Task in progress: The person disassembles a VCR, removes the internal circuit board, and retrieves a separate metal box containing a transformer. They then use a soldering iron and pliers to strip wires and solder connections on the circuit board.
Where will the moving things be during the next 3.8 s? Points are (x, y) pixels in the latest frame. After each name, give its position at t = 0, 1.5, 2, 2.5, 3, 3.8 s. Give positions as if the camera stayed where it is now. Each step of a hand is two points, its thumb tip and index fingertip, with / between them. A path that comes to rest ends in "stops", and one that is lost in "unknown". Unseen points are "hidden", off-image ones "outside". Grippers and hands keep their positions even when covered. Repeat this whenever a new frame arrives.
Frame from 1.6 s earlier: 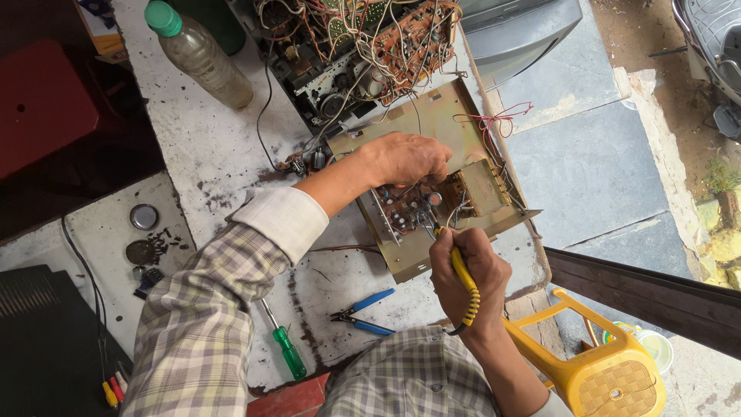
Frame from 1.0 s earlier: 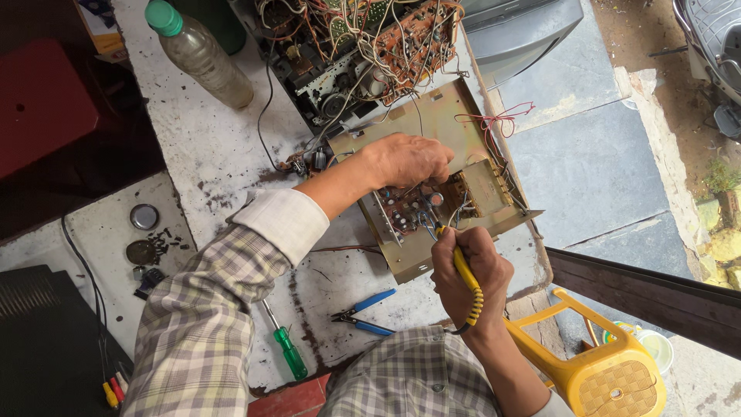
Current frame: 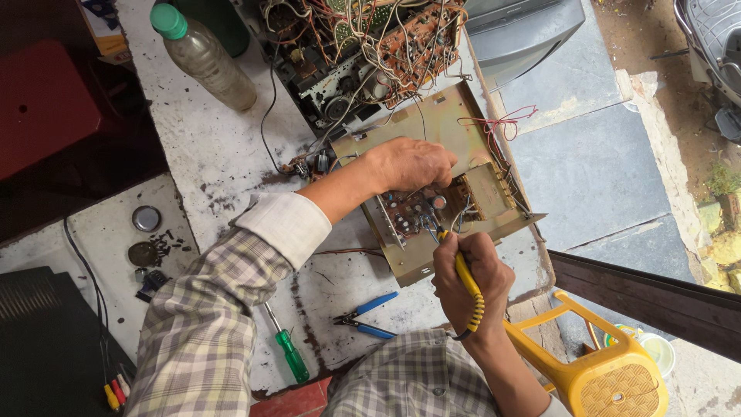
yellow soldering iron: (456, 256) (463, 257) (466, 257) (455, 258) (461, 268) (486, 287)
right hand: (446, 233)/(454, 254) (455, 233)/(456, 248) (460, 230)/(458, 249) (446, 233)/(451, 252) (452, 249)/(460, 263) (482, 287)/(487, 280)

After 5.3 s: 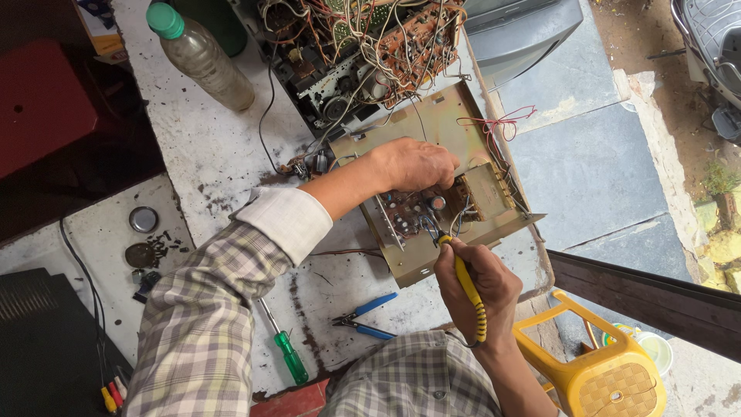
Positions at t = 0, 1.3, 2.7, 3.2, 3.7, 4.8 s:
yellow soldering iron: (455, 257) (474, 289) (546, 299) (555, 310) (570, 295) (606, 309)
left hand: (437, 186)/(436, 183) (438, 187)/(437, 187) (424, 173)/(430, 181) (416, 178)/(431, 177) stops
right hand: (444, 248)/(454, 254) (476, 280)/(478, 288) (558, 307)/(563, 301) (566, 318)/(571, 310) (567, 319)/(561, 300) (609, 333)/(592, 309)

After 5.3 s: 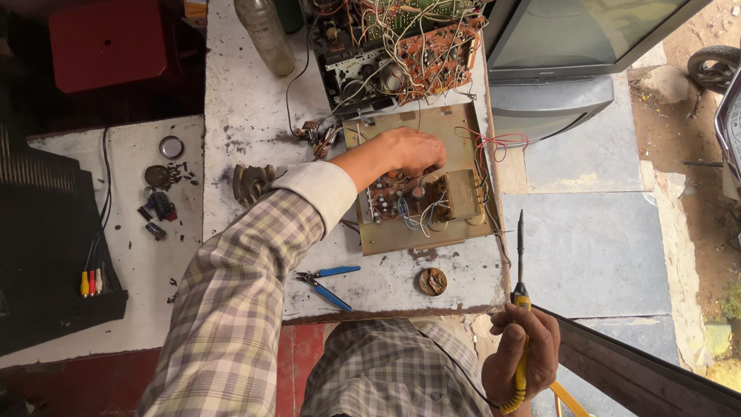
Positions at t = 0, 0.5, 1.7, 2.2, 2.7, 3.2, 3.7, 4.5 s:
yellow soldering iron: (521, 305) (513, 306) (502, 327) (458, 310) (325, 321) (208, 321) (207, 285) (194, 271)
left hand: (414, 179)/(420, 172) (414, 175)/(423, 171) (418, 178)/(423, 183) (412, 172)/(408, 164) (361, 329)/(364, 317) (233, 313)/(224, 310) (240, 296)/(220, 292) (214, 273)/(199, 269)
right hand: (517, 326)/(514, 307) (507, 326)/(507, 307) (499, 348)/(497, 329) (445, 314)/(453, 304) (363, 318)/(366, 292) (359, 329)/(350, 307) (409, 296)/(410, 274) (491, 263)/(474, 260)

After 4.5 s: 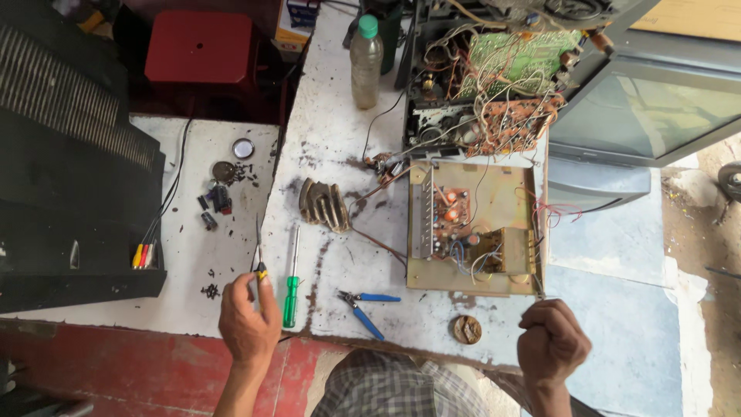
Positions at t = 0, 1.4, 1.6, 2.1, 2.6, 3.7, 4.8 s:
thin black wire: (375, 118) (380, 120) (380, 123) (392, 123) (370, 123) (438, 165) (449, 167)
grey-white cable: (425, 144) (425, 144) (425, 144) (441, 167) (427, 163) (405, 166) (405, 166)
left hand: (267, 280)/(254, 274) (367, 148)/(373, 152) (366, 150)/(375, 153) (389, 160)/(388, 160) (365, 154)/(375, 155) (452, 190)/(454, 186) (444, 183)/(447, 173)
right hand: (542, 327)/(527, 320) (522, 278)/(508, 275) (464, 231)/(457, 219) (411, 174)/(412, 176) (410, 166)/(406, 157) (475, 230)/(469, 218) (460, 214)/(460, 208)

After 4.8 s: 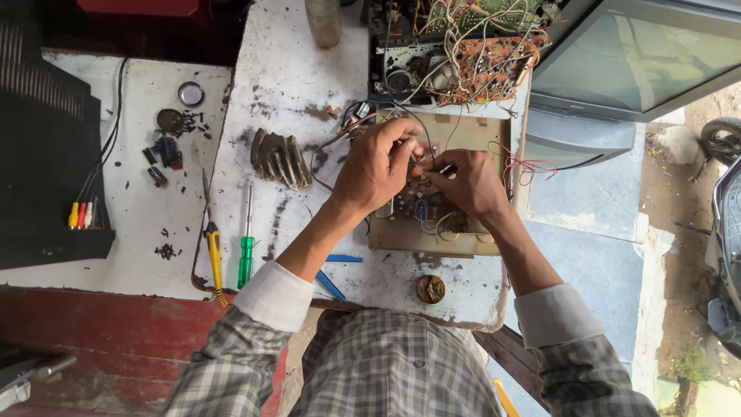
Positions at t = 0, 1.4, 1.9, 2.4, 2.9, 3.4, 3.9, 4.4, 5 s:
grey-white cable: (357, 123) (357, 123) (357, 123) (357, 123) (357, 123) (357, 123) (357, 123) (367, 115) (373, 109)
left hand: (411, 141)/(415, 129) (362, 161)/(365, 149) (361, 169)/(363, 153) (340, 158)/(341, 141) (311, 233)/(310, 216) (338, 258)/(342, 243) (342, 169)/(340, 150) (351, 129)/(350, 124) (356, 128)/(352, 121)
right hand: (431, 175)/(431, 168) (425, 175)/(428, 155) (425, 183)/(426, 168) (489, 131)/(492, 125) (458, 142)/(461, 138) (502, 159)/(506, 153) (508, 172)/(509, 164) (527, 172)/(529, 164) (523, 175)/(525, 165)

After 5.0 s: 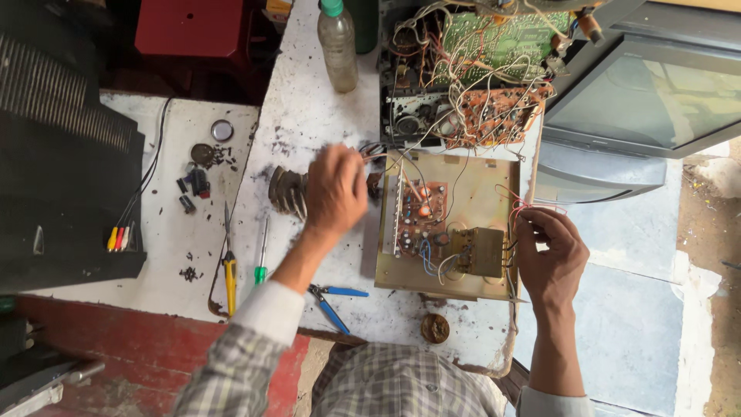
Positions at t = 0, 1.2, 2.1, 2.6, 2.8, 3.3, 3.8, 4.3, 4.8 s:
grey-white cable: (373, 156) (361, 167) (356, 161) (356, 161) (356, 161) (356, 161) (356, 161) (396, 146) (390, 156)
left hand: (362, 170)/(358, 165) (352, 190)/(348, 180) (334, 205)/(330, 200) (336, 213)/(333, 208) (338, 213)/(334, 207) (344, 218)/(341, 213) (334, 213)/(332, 205) (391, 137)/(395, 138) (396, 166)/(386, 162)
right hand: (522, 219)/(524, 209) (513, 208)/(520, 200) (466, 165)/(469, 163) (469, 160)/(473, 157) (442, 168)/(447, 165) (424, 158)/(430, 149) (458, 148)/(459, 145) (462, 148)/(459, 147) (424, 156)/(440, 145)

